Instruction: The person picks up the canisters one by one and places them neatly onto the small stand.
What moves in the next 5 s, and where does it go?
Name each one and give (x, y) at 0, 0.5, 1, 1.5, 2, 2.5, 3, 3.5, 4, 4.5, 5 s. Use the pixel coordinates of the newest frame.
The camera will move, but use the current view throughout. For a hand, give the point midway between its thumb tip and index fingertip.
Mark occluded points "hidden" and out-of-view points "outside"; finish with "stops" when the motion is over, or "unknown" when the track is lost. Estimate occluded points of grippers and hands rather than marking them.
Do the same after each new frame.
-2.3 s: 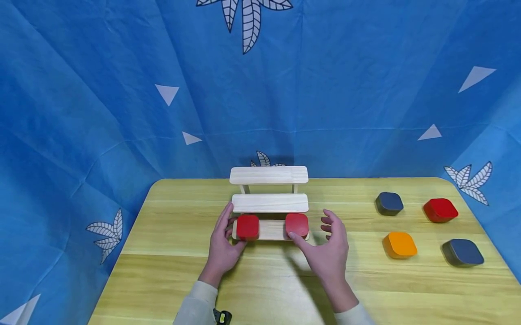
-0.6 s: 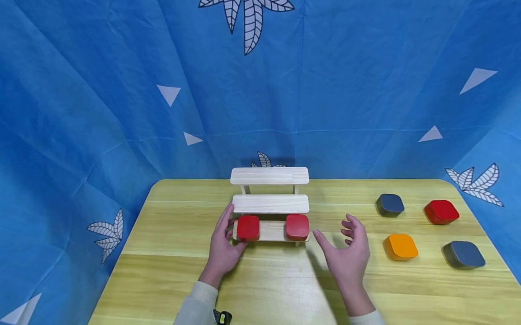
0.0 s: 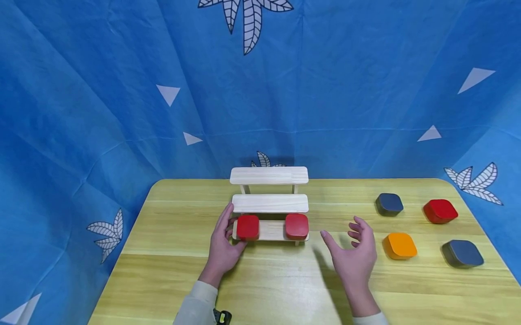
right hand: (339, 224) (351, 227) (361, 230) (370, 231) (380, 232) (391, 234) (400, 236) (407, 238) stops

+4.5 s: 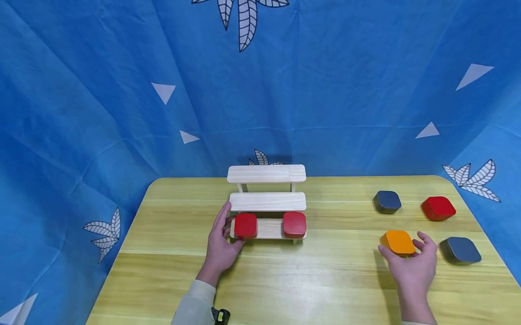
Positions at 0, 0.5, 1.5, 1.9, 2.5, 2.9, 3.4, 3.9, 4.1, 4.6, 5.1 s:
orange square canister: (398, 243) (398, 243) (396, 240) (392, 236) (386, 230) (382, 226) (377, 223) (369, 217) (364, 216) (353, 214) (343, 211)
right hand: (402, 237) (402, 238) (399, 234) (396, 229) (390, 225) (386, 220) (380, 216) (372, 211) (369, 210) (358, 208) (348, 206)

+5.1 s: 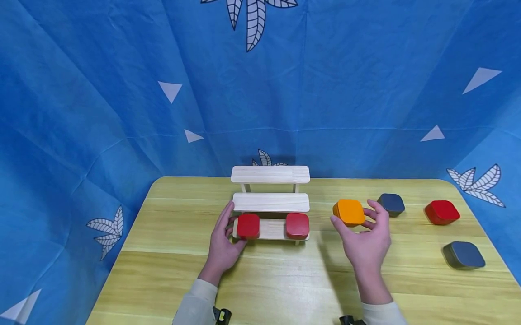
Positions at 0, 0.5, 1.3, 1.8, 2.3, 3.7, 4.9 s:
orange square canister: (349, 212) (339, 211) (329, 209) (322, 208) (312, 205) (290, 201) (268, 200)
right hand: (351, 207) (341, 205) (331, 204) (323, 202) (312, 199) (289, 197) (266, 197)

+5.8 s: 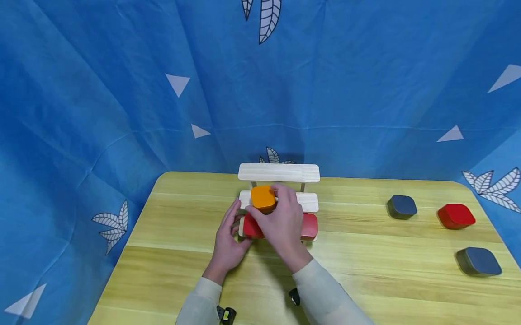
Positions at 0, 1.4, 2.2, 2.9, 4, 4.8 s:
right hand: (261, 197) (254, 194) (259, 192) (270, 192) (285, 192) (292, 193)

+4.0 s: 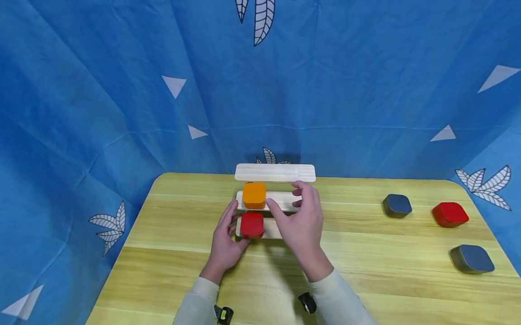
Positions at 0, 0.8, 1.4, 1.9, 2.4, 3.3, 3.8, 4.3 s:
right hand: (281, 191) (288, 193) (296, 193) (302, 194) (306, 194) (315, 195) (321, 195) (326, 196)

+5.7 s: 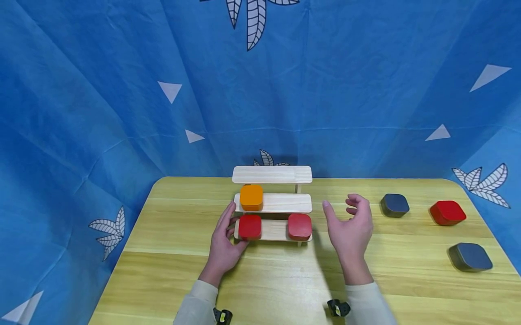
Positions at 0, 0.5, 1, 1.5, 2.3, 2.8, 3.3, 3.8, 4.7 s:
right hand: (338, 199) (343, 200) (348, 201) (354, 203) (364, 205) (367, 205) (372, 205) (376, 205) (386, 206)

